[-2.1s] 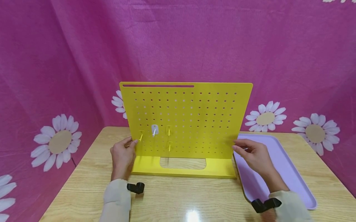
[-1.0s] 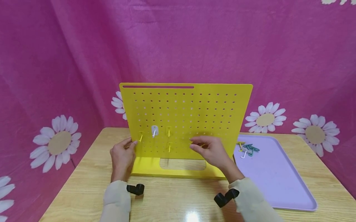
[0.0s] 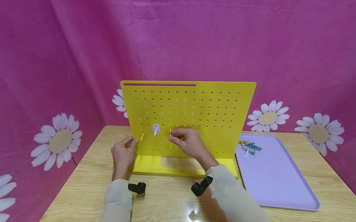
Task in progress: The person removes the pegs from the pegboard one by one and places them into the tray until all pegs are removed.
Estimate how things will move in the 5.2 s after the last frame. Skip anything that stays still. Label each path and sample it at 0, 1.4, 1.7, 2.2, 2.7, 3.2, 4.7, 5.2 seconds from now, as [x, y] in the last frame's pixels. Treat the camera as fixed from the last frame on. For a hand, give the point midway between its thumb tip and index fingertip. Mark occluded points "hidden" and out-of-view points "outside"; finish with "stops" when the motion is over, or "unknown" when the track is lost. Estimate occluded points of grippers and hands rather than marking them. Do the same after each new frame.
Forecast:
yellow peg hook: [171, 129] [191, 133] [207, 135] [230, 139] [252, 142] [260, 147] hidden [259, 154]
right hand: [172, 136] [192, 140] [208, 142] [231, 145] [252, 146] [257, 150] [231, 143] [211, 145]

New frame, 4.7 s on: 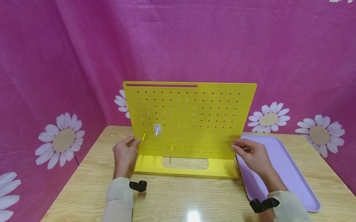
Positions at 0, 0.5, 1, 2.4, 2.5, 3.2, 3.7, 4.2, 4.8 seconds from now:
yellow peg hook: [172, 146] [172, 146] [172, 146] [172, 145] [172, 145] [184, 145] [205, 149] [232, 149] [261, 147]
right hand: [232, 144] [212, 145] [194, 147] [172, 151] [172, 151] [184, 152] [206, 155] [233, 155] [260, 151]

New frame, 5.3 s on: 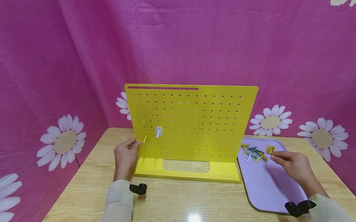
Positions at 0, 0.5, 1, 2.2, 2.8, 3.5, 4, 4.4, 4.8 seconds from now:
right hand: [269, 154] [267, 155] [264, 156] [241, 149] [212, 144] [187, 142] [171, 139] [162, 138] [157, 138]

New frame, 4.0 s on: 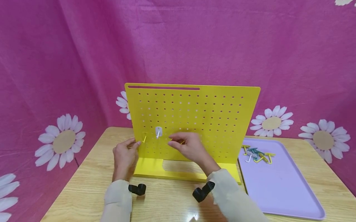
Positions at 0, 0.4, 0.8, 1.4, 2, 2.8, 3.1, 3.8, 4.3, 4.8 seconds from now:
white peg hook: [159, 132] [159, 132] [158, 131] [158, 131] [156, 130] [172, 135] [186, 138] [219, 144] [247, 149] [261, 149]
right hand: [171, 140] [163, 138] [157, 138] [158, 138] [156, 137] [173, 143] [186, 145] [220, 151] [246, 154] [259, 153]

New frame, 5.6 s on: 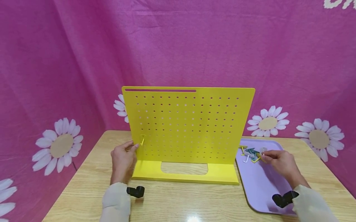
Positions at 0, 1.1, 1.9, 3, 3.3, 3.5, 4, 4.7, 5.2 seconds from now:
right hand: [260, 155] [242, 148] [207, 149] [163, 148] [156, 147] [152, 147] [145, 145] stops

